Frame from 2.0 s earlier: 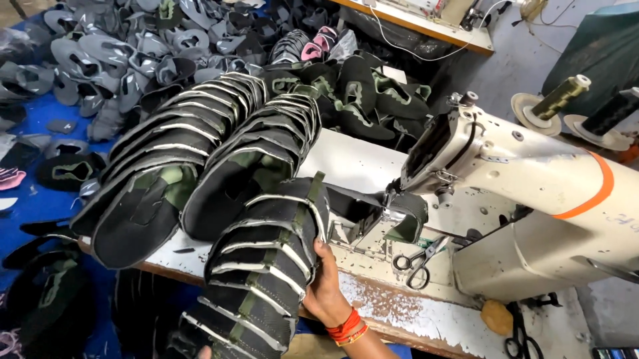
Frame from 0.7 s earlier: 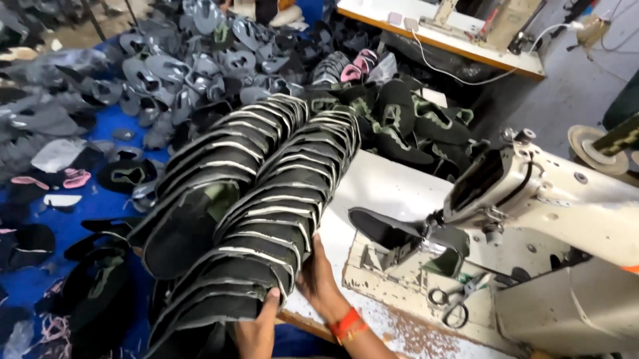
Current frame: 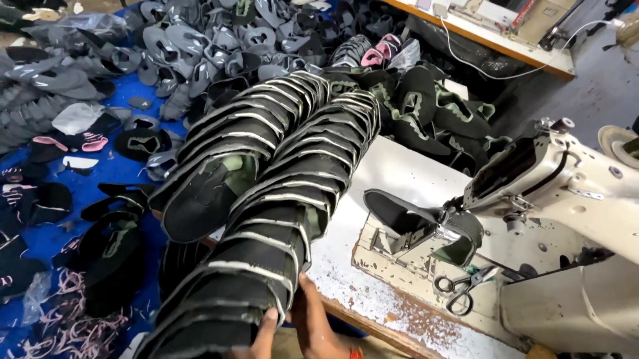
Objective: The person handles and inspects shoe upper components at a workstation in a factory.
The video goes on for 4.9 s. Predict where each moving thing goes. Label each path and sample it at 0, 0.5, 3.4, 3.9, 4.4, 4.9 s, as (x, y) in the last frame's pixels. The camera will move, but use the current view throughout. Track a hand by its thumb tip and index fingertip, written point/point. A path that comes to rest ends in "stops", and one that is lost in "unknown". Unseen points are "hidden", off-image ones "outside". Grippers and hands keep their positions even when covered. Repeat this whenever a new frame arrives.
stack of nested black and green shoe uppers: (225, 304) (240, 192) (306, 149) stops
black and green shoe upper: hidden hidden hidden hidden (364, 334) (406, 316)
left hand: (271, 311)/(243, 288) (307, 218)/(299, 194) unknown
right hand: (307, 281)/(285, 270) (339, 168)/(308, 152) unknown

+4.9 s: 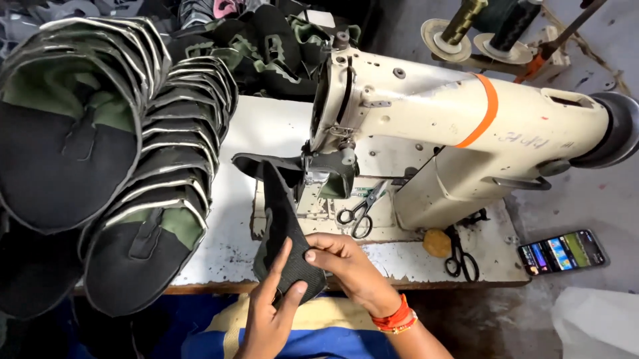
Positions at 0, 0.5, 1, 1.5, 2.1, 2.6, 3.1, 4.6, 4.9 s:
black and green shoe upper: (305, 170) (305, 170) (305, 170) (336, 183) hidden hidden hidden hidden hidden
black and green shoe upper: (285, 244) (299, 213) (296, 212) (293, 208) (296, 204) (294, 204) (278, 212) (286, 187) (283, 170)
left hand: (301, 283)/(289, 242) (310, 227)/(296, 193) (299, 213)/(297, 181) (294, 203)/(300, 179) (295, 193)/(300, 173) (291, 206)/(287, 163) (290, 179)/(285, 144) (291, 136)/(273, 92) (54, 54)/(49, 65)
right hand: (308, 256)/(294, 252) (314, 207)/(308, 201) (311, 199)/(310, 191) (346, 193)/(345, 184) (338, 137)/(344, 130) (337, 201)/(329, 197) (284, 254)/(284, 253) (288, 219)/(282, 220) (293, 233)/(289, 225)

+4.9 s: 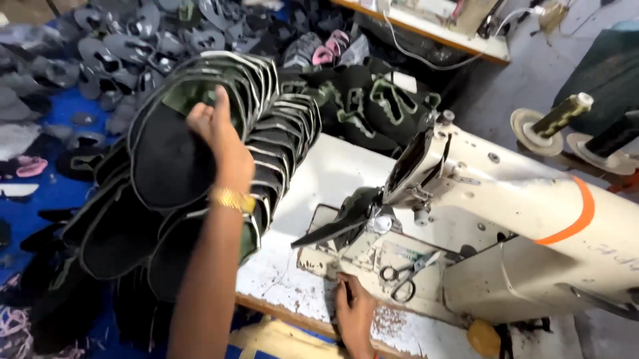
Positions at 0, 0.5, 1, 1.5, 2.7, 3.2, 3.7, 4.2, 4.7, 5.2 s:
black and green shoe upper: (344, 221) (344, 221) (344, 221) (344, 221) (416, 244) (390, 174) hidden hidden hidden hidden
black and green shoe upper: (180, 145) (182, 151) (310, 274) (346, 251) (344, 258) (350, 252) (345, 251) (333, 244) (340, 225) (328, 263)
left hand: (223, 94)/(212, 99) (221, 94)/(228, 91) unknown
right hand: (343, 286)/(341, 277) (338, 292)/(336, 283) (357, 301)/(345, 292) (372, 255)/(368, 267) (419, 238)/(416, 243) (413, 196)/(421, 183) (389, 268)/(371, 264) (336, 285)/(329, 278) (351, 255)/(344, 249) (357, 248)/(350, 259)

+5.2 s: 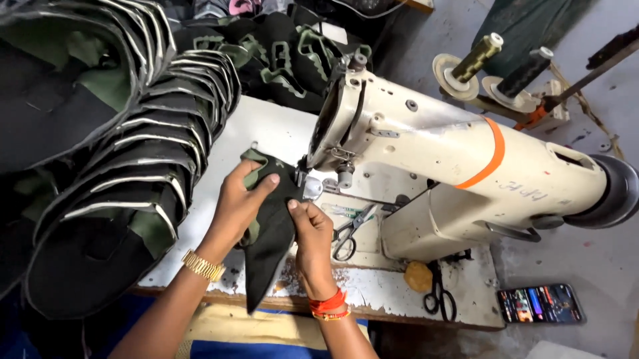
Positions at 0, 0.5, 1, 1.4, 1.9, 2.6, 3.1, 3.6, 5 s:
black and green shoe upper: (268, 221) (275, 193) (285, 174) (285, 174) (285, 174) (285, 174) (285, 174) (344, 187) hidden
black and green shoe upper: hidden hidden (92, 251) (198, 256) (256, 210) (280, 194) (286, 199) (284, 212) (265, 219)
left hand: (277, 176)/(272, 171) (302, 147)/(297, 124) (146, 199)/(139, 195) (197, 339)/(185, 288) (294, 274)/(253, 222) (299, 226)/(287, 186) (290, 211)/(292, 177) (291, 209)/(295, 179) (281, 185)/(277, 163)
right hand: (294, 202)/(288, 214) (270, 227)/(257, 236) (275, 273)/(266, 278) (272, 275)/(236, 266) (293, 240)/(288, 226) (303, 211)/(298, 200) (307, 204)/(306, 195) (363, 174)/(368, 165) (270, 255)/(262, 254)

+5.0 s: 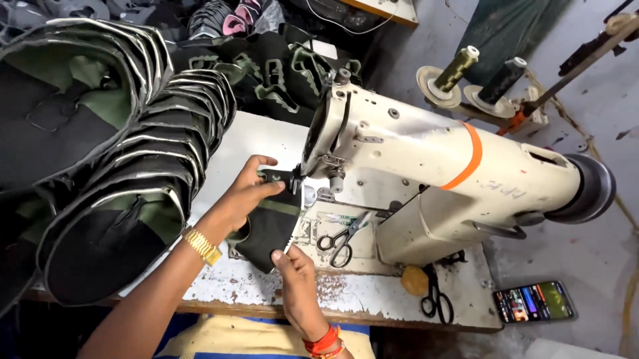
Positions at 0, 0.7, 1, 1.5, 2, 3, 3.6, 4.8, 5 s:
black and green shoe upper: (268, 219) (265, 206) (262, 215) (280, 177) (280, 177) (280, 177) (280, 177) (305, 82) (280, 84)
black and green shoe upper: hidden hidden hidden (107, 229) (86, 229) (266, 201) (288, 208) (281, 202) (277, 195)
left hand: (282, 186)/(277, 165) (272, 188)/(248, 149) (278, 168)/(255, 137) (264, 152)/(236, 129) (163, 172)/(154, 161) (307, 242)/(274, 201) (284, 213)/(289, 183) (289, 225)/(290, 184) (284, 210)/(290, 169)
right hand: (273, 253)/(265, 253) (286, 204)/(288, 223) (282, 202)/(288, 224) (262, 250)/(260, 255) (258, 255)/(258, 254) (305, 212)/(294, 216) (299, 201)/(300, 213) (356, 152)/(354, 150) (307, 233)/(301, 227)

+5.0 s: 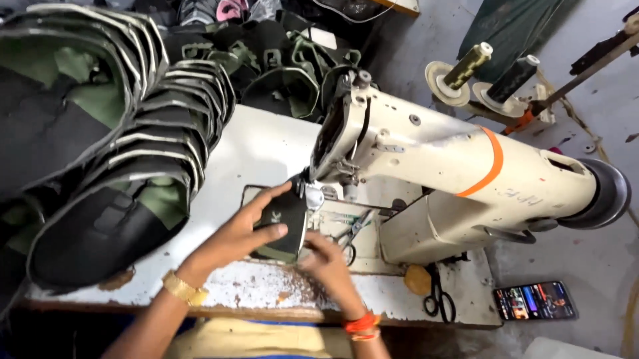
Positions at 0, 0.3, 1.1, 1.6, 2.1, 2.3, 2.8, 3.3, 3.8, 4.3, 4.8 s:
black and green shoe upper: (280, 221) (262, 239) (268, 224) (269, 237) (275, 186) (275, 186) (275, 186) (275, 186) (275, 186) (275, 186) (349, 193)
black and green shoe upper: hidden hidden hidden hidden (22, 107) (22, 107) outside (234, 247) (268, 229) (277, 224) (275, 223)
left hand: (285, 229)/(290, 185) (282, 204)/(285, 169) (256, 170)/(250, 158) (275, 197)/(260, 176) (276, 147)/(250, 113) (112, 40)/(91, 58) (93, 30)/(89, 23) (179, 324)/(158, 301) (295, 266)/(269, 226) (277, 238)/(277, 207) (278, 233)/(280, 202)
right hand: (308, 249)/(302, 242) (261, 275)/(258, 272) (291, 217)/(284, 226) (286, 226)/(285, 246) (253, 260)/(256, 263) (248, 262)/(252, 262) (246, 256)/(249, 256) (291, 272)/(270, 260) (294, 235)/(288, 243) (296, 219)/(298, 241) (324, 191)/(319, 207)

